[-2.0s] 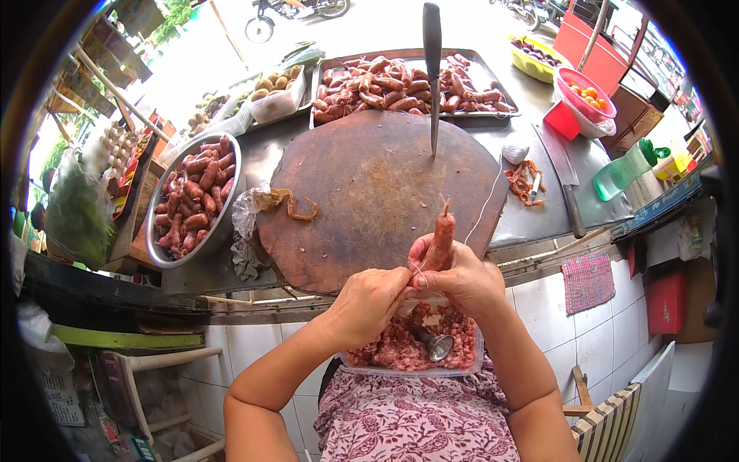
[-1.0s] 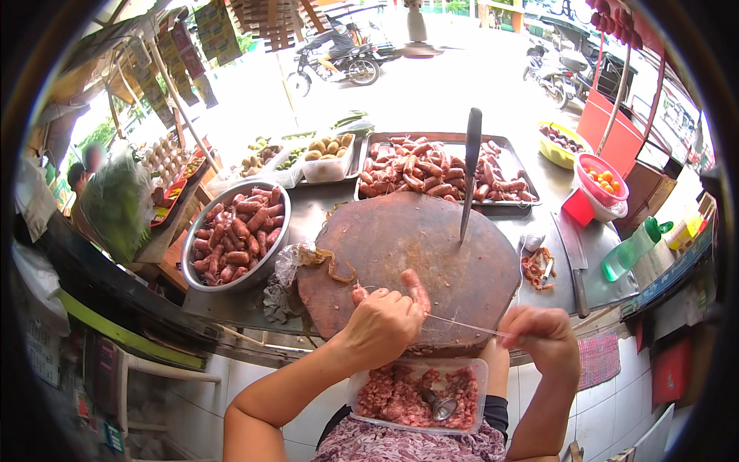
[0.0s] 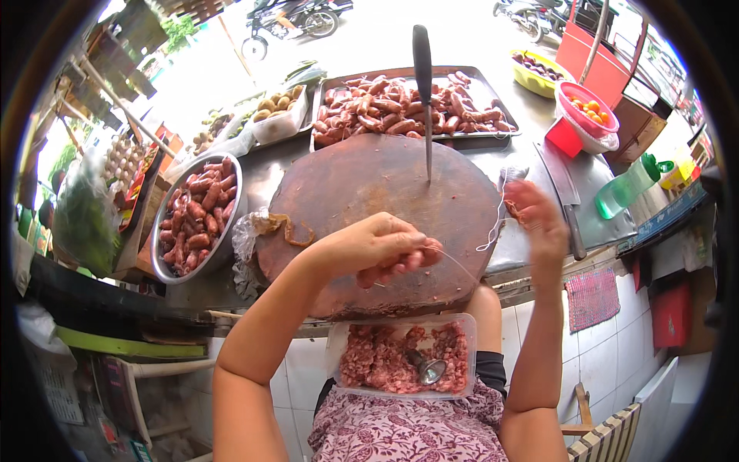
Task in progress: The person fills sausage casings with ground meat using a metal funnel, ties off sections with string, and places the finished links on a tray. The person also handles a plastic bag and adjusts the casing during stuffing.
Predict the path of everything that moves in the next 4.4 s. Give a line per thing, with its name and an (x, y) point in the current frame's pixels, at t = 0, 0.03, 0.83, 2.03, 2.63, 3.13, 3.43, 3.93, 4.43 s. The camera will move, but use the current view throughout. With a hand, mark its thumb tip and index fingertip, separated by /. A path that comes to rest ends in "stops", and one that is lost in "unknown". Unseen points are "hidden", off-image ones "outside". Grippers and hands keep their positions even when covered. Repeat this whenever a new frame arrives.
short chain of sausage links: (387, 268) (393, 268) (409, 153) (421, 229) (419, 226) (400, 169) (399, 190) (402, 180) (399, 143)
single sausage link: (425, 253) (435, 253) (453, 181) (384, 210) stops
white string: (491, 237) (494, 218) (494, 218) (494, 218) (456, 236) (478, 235) stops
left hand: (423, 235)/(406, 267) (429, 238)/(413, 265) (423, 149)/(421, 152) (424, 217)/(437, 209) (434, 233)/(426, 212) (405, 169)/(404, 159) (400, 170)/(405, 163) (405, 163)/(403, 159) (394, 134)/(391, 129)
right hand: (530, 203)/(521, 183) (508, 216)/(500, 191) (438, 156)/(433, 147) (436, 220)/(433, 205) (464, 225)/(458, 226) (456, 146)/(457, 147) (453, 185)/(447, 175) (439, 201)/(437, 198) (439, 155)/(440, 153)

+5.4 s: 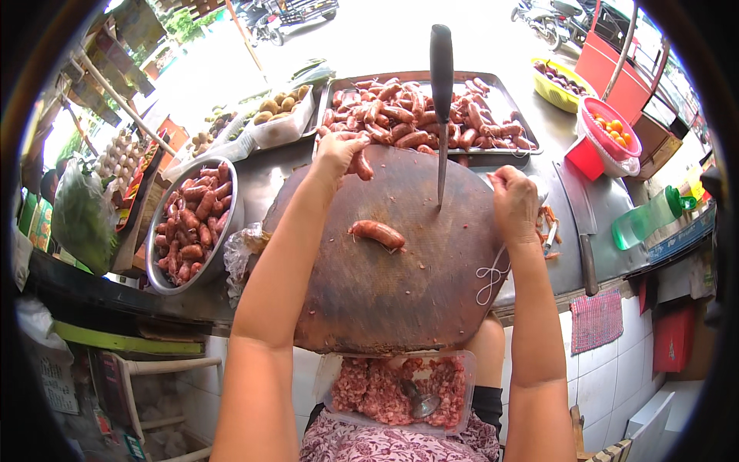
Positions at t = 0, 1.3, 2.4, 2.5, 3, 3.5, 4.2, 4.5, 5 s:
single sausage link: (378, 234) (378, 107) hidden hidden hidden hidden hidden hidden hidden
white string: (490, 280) (490, 280) (433, 314) (437, 301) (447, 301) (485, 331) (393, 372) (401, 357) (438, 281)
left hand: (366, 137)/(367, 143) (378, 105)/(366, 97) (363, 333)/(380, 338) (363, 342)/(379, 339) (398, 372)/(418, 369) (392, 373)/(392, 355) (383, 372)/(386, 369) (394, 372)/(398, 369) (371, 342)/(374, 309)
right hand: (491, 178)/(493, 181) (471, 276)/(458, 246) (450, 309)/(456, 279) (412, 344)/(415, 327) (418, 358)/(416, 356) (391, 384)/(404, 382) (396, 381)/(402, 365) (402, 374)/(406, 372) (470, 268)/(472, 270)

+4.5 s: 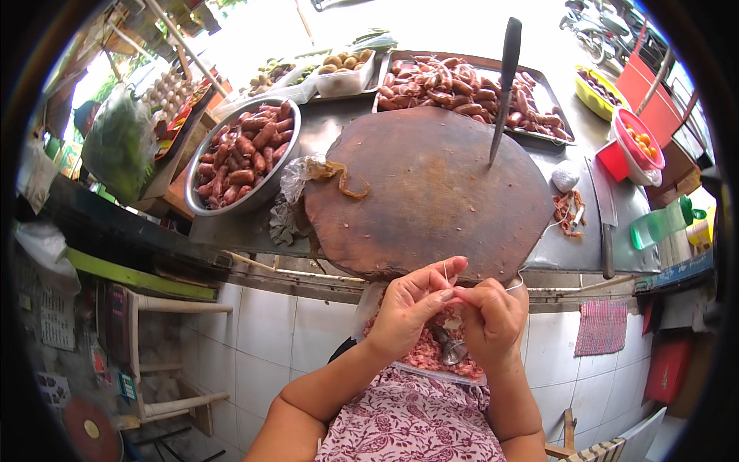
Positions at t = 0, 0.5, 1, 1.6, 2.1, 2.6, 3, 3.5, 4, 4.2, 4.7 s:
white string: (453, 281) (483, 228) (511, 197) stops
clear plastic bag of casings: (304, 174) (304, 174) (309, 172) (370, 175) (382, 172) stops
long reddish sausage casing: hidden hidden hidden hidden hidden (339, 137) (375, 161) (428, 204) (451, 212) (439, 224) (425, 230)
left hand: (448, 292)/(452, 289) (430, 260)/(433, 234) (291, 180)/(292, 178) (336, 139)/(345, 130) (327, 166)/(330, 159) (340, 131)/(341, 130) (380, 152)/(382, 163) (408, 215)/(407, 218) (365, 180)/(368, 182) (359, 182)/(358, 166) (457, 296)/(453, 285)
right hand: (454, 295)/(460, 289) (514, 217)/(515, 220) (435, 240)/(423, 217) (408, 200)/(406, 176) (435, 239)/(432, 219) (434, 238)/(433, 221) (432, 235)/(432, 214) (446, 211)/(442, 204) (543, 255)/(541, 251) (523, 267)/(522, 262) (468, 285)/(471, 263)

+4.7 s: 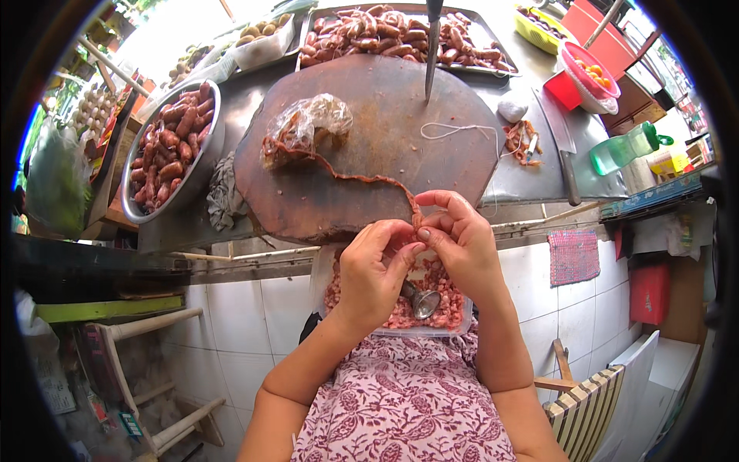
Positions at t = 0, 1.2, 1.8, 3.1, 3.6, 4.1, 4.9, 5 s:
long reddish sausage casing: (364, 179) (361, 191) (348, 184) (358, 186) stops
left hand: (413, 244)/(406, 234) (393, 249)/(400, 244) (398, 245)/(400, 246) (395, 240)/(401, 255) (403, 254)/(402, 249) (400, 248)/(401, 249) (397, 242)/(396, 243) (399, 244)/(399, 243)
right hand: (424, 230)/(422, 206) (426, 252)/(425, 248) (415, 252)/(412, 246) (418, 250)/(417, 250) (417, 252)/(414, 250) (419, 250)/(416, 253) (405, 254)/(411, 251) (413, 245)/(420, 243)

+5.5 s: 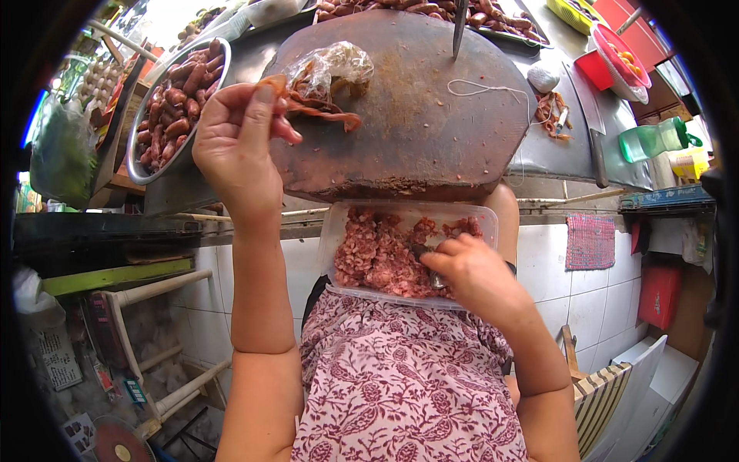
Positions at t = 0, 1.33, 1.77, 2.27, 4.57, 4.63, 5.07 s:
metal funnel: (433, 268) (452, 268) (470, 243) (462, 241) (448, 234) (445, 235) (183, 80)
long reddish sausage casing: (323, 113) (354, 150) (354, 146) (354, 148) (339, 165) (337, 165) (264, 107)
left hand: (282, 92)/(286, 90) (417, 203)/(422, 196) (415, 213)/(420, 203) (420, 220)/(417, 208) (461, 277)/(449, 199) (464, 260)/(444, 186) (218, 89)/(143, 74)
right hand: (448, 271)/(431, 259) (440, 253)/(438, 238) (463, 221)/(457, 222) (460, 226)/(450, 209) (437, 232)/(441, 166) (434, 229)/(440, 166) (421, 276)/(406, 256)

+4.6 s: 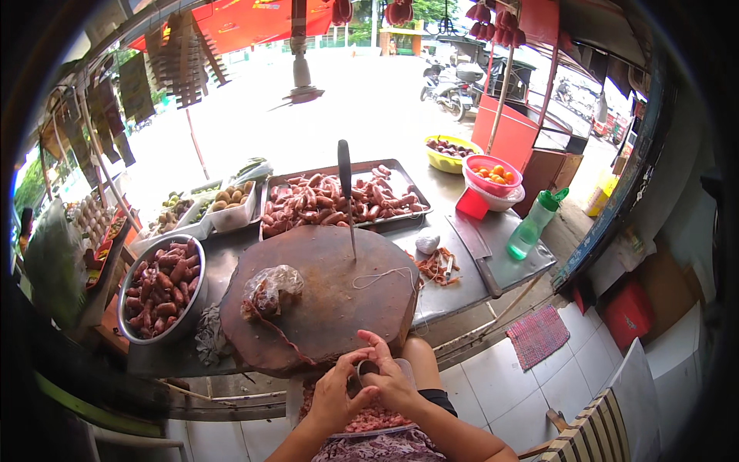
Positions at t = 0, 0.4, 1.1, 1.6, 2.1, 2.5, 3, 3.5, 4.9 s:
metal funnel: (365, 374) (211, 289) (93, 413) (275, 377) (308, 378) (299, 374) (327, 401) (321, 388) (349, 390)
long reddish sausage casing: (290, 344) (250, 312) (189, 370) (245, 346) (247, 344) (245, 347) (239, 357) (239, 362) (251, 365)
handful of ground meat: hidden hidden hidden (380, 408) (322, 375) (303, 370) (349, 394) (337, 383) hidden
left hand: (380, 385)/(358, 346) (227, 300)/(182, 276) (97, 416)/(95, 399) (289, 391)/(274, 354) (321, 396)/(306, 357) (298, 380)/(300, 357) (344, 413)/(329, 365) (326, 394)/(308, 356) (362, 394)/(335, 353)
right hand: (362, 375)/(357, 335) (371, 415)/(355, 404) (380, 420)/(367, 414) (377, 411)/(373, 408) (339, 382)/(321, 358) (331, 401)/(305, 373) (353, 402)/(344, 394) (332, 387)/(332, 389) (351, 397)/(349, 387)

